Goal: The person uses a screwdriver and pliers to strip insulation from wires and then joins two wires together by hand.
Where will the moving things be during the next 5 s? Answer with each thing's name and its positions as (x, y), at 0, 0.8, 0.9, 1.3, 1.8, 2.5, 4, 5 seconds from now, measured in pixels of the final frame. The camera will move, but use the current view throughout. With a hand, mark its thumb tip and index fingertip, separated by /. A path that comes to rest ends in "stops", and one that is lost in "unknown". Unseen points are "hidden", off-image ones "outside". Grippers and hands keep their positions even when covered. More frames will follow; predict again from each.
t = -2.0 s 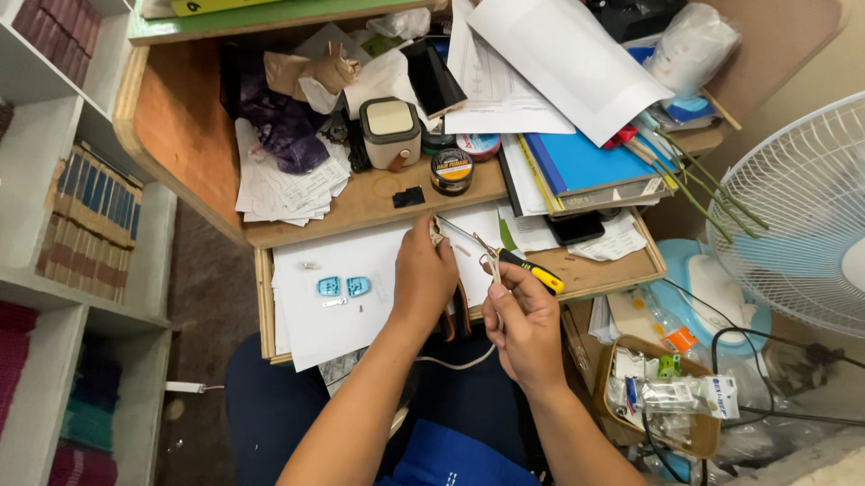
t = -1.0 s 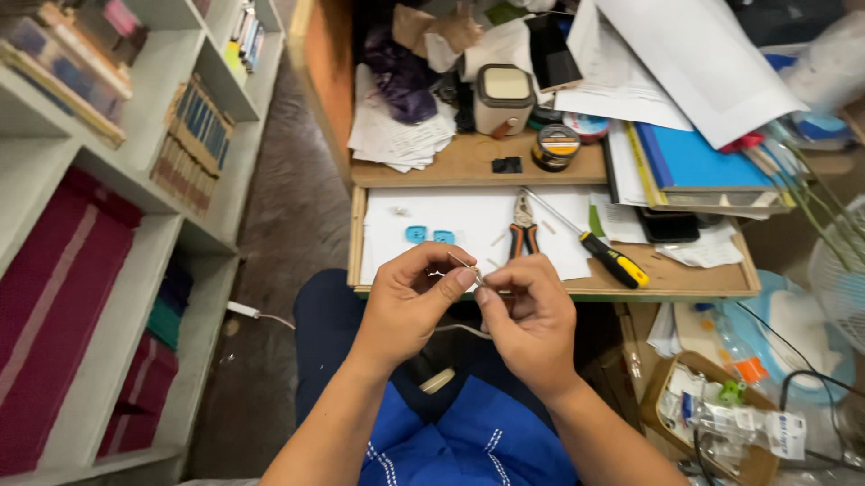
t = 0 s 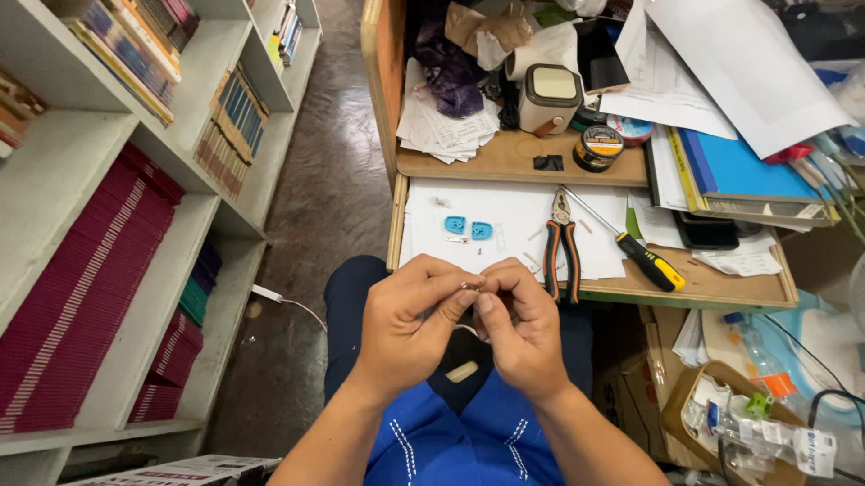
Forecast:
white two-core electrical cord: (468, 328) (469, 329) (471, 334) (488, 331) (472, 268) (449, 299) (456, 318) (463, 302)
left hand: (474, 287)/(485, 281) (441, 257)/(459, 270) (453, 267)/(469, 251) (474, 296)/(490, 288) (473, 267)/(469, 261) (461, 281)/(453, 277) (482, 311)/(475, 308) (459, 318)/(459, 308)
right hand: (484, 291)/(481, 300) (466, 295)/(473, 291) (468, 297)/(474, 289) (483, 308)/(501, 291) (468, 295)/(495, 243) (597, 216)/(575, 248) (495, 291)/(488, 291) (477, 284)/(476, 270)

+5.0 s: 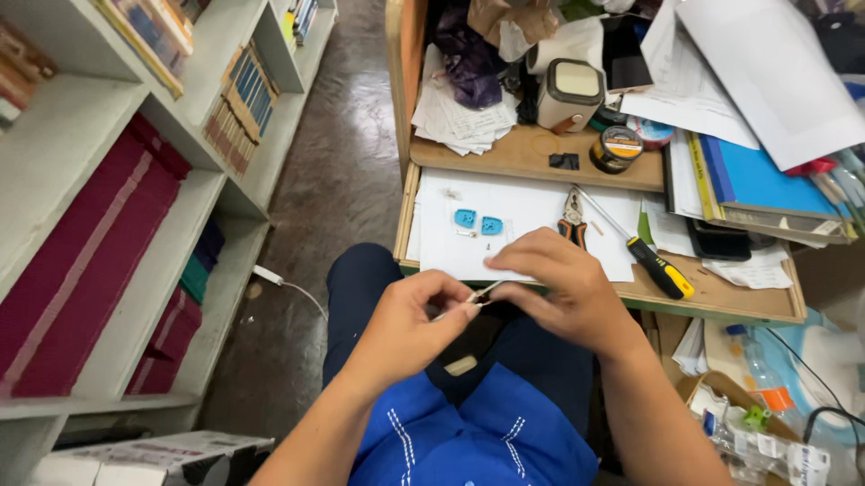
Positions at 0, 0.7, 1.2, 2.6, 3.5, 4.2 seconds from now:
white two-core electrical cord: (474, 298) (476, 298) (475, 297) (453, 258) (448, 317) (449, 319)
left hand: (468, 314)/(469, 304) (476, 313)/(472, 306) (481, 305)/(478, 301) (483, 248)/(481, 239) (487, 259)/(483, 255) (490, 259)/(486, 255)
right hand: (491, 281)/(491, 266) (493, 293)/(494, 295) (499, 277)/(501, 288) (484, 259)/(484, 255) (485, 274)/(481, 273) (488, 272)/(480, 277)

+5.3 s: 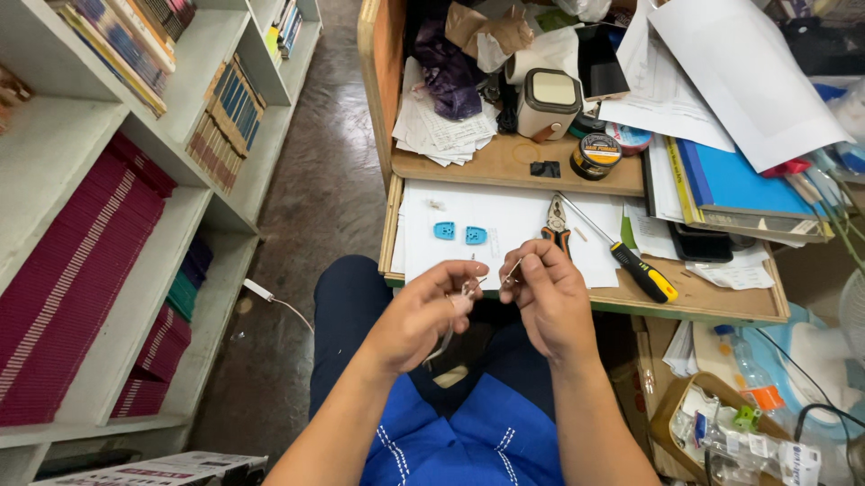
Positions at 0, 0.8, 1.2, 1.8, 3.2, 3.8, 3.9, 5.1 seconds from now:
white two-core electrical cord: (446, 337) (448, 339) (447, 341) (466, 273) (451, 267) (455, 267) (455, 268) (473, 274)
flat metal plug prong: (512, 271) (490, 262) (486, 266) (476, 270) (473, 257) (474, 256) (474, 257) (488, 256)
left hand: (468, 302)/(481, 270) (474, 282)/(471, 274) (477, 284)/(474, 279) (470, 280)/(469, 275) (455, 273)/(456, 266) (459, 273)/(457, 257) (460, 275)/(460, 259) (475, 282)/(480, 267)
right hand: (527, 257)/(520, 258) (502, 257)/(502, 247) (498, 261)/(500, 249) (484, 270)/(485, 264) (473, 261)/(480, 260) (474, 269)/(473, 268) (471, 272)/(471, 272) (487, 271)/(482, 271)

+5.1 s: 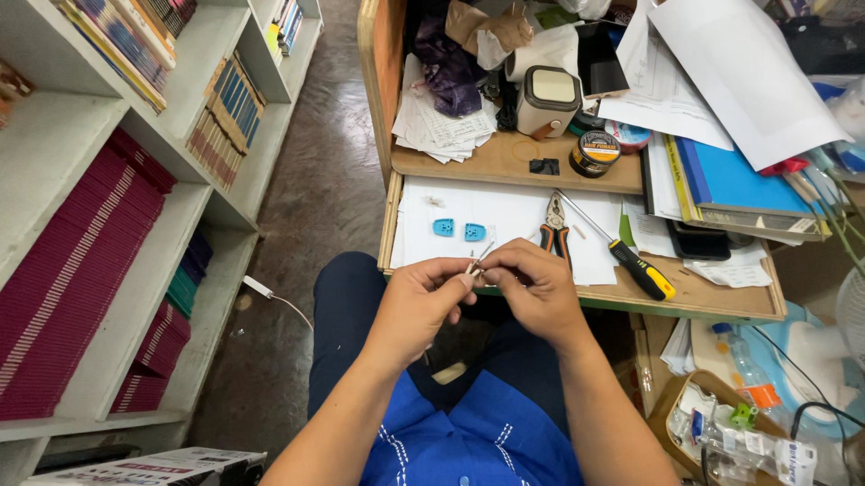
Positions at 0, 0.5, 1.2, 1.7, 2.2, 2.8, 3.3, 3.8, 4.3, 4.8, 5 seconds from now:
white two-core electrical cord: (470, 270) (479, 281) (478, 289) (484, 298) (481, 309) (468, 309) (467, 305) (480, 298) stops
flat metal plug prong: (485, 252) (487, 274) (490, 270) (492, 292) (492, 292) (491, 291) (489, 292) (489, 286) (476, 284) (468, 269) (472, 270)
left hand: (472, 279)/(478, 264) (481, 288)/(483, 273) (479, 297)/(478, 284) (491, 304)/(495, 293) (484, 318)/(498, 301) (483, 306)/(482, 293) (493, 305)/(484, 288) (481, 294)/(485, 292) (476, 298)/(468, 298) (471, 292)/(477, 302) (473, 289)/(473, 296)
right hand: (484, 268)/(479, 267) (493, 281)/(491, 280) (488, 289)/(484, 289) (506, 287)/(496, 293) (509, 293)/(502, 293) (499, 292)/(496, 294) (493, 294)/(495, 299) (494, 303)/(490, 293) (488, 301)/(486, 297) stops

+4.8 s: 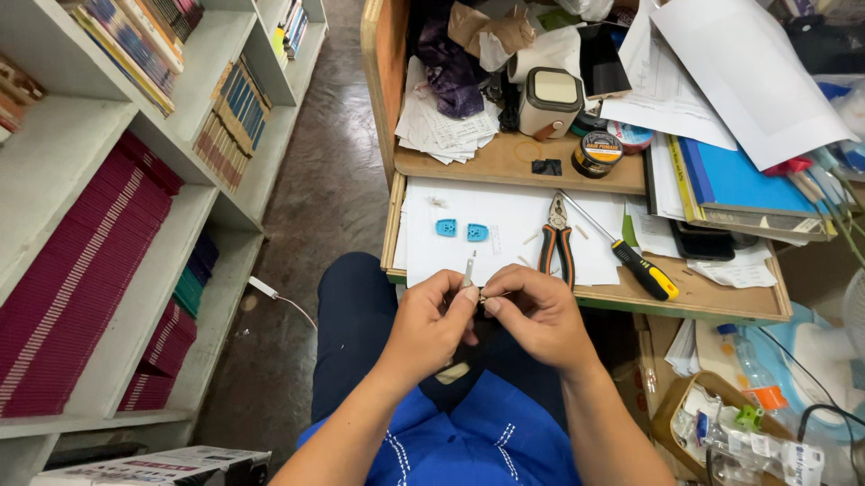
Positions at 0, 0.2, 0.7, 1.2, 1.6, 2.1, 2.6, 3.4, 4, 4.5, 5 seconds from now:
white two-core electrical cord: (477, 300) (476, 294) (441, 359) (474, 288) (455, 355) (458, 316) (458, 297) (454, 298) (452, 298) (425, 351) (453, 298)
left hand: (473, 291)/(478, 302) (474, 288)/(474, 295) (468, 284)/(468, 294) (466, 281)/(469, 288) (463, 280)/(468, 290) (467, 278)/(466, 282) (471, 286)/(469, 271) (468, 288)/(469, 279) (466, 292)/(464, 289) (458, 303)/(460, 300) (470, 313)/(472, 290)
right hand: (486, 301)/(485, 299) (486, 297)/(483, 296) (481, 296)/(479, 305) (480, 292)/(476, 288) (473, 293)/(474, 292) (482, 288)/(482, 286) (485, 279)/(486, 280) (479, 281)/(480, 283) (475, 286)/(477, 284) (468, 294)/(468, 293) (478, 280)/(474, 284)

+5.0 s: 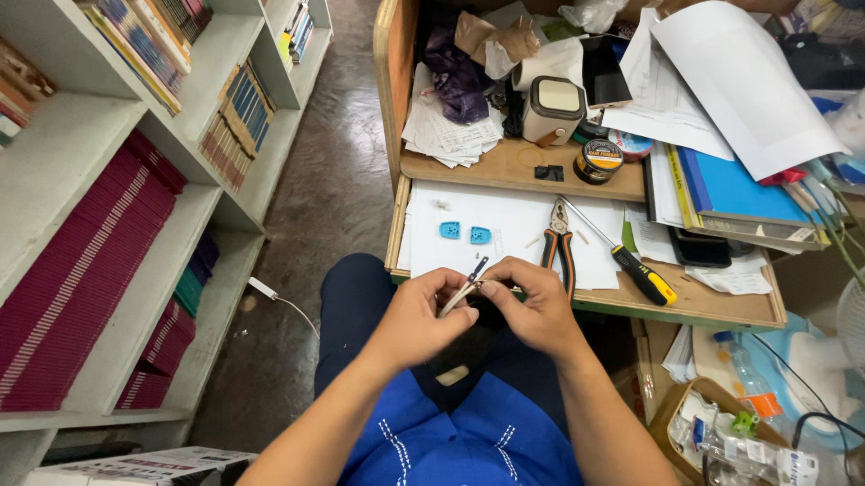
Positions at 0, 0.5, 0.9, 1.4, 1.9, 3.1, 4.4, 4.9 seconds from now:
white two-core electrical cord: (456, 300) (471, 287) (470, 287) (469, 287) (451, 286) (460, 291) (434, 326) (440, 332)
flat metal plug prong: (478, 267) (485, 271) (482, 271) (482, 272) (475, 270) (467, 270) (463, 287) (466, 285)
left hand: (472, 315)/(474, 292) (468, 294)/(475, 291) (469, 287)/(469, 284) (467, 289)/(469, 289) (464, 289)/(472, 286) (458, 288)/(458, 286) (444, 279)/(458, 289) (456, 295)/(463, 300)
right hand: (481, 282)/(476, 285) (485, 279)/(485, 293) (482, 280)/(482, 296) (478, 281)/(476, 294) (475, 285)/(471, 297) (470, 288)/(461, 297) (463, 279)/(455, 282) (468, 286)/(465, 283)

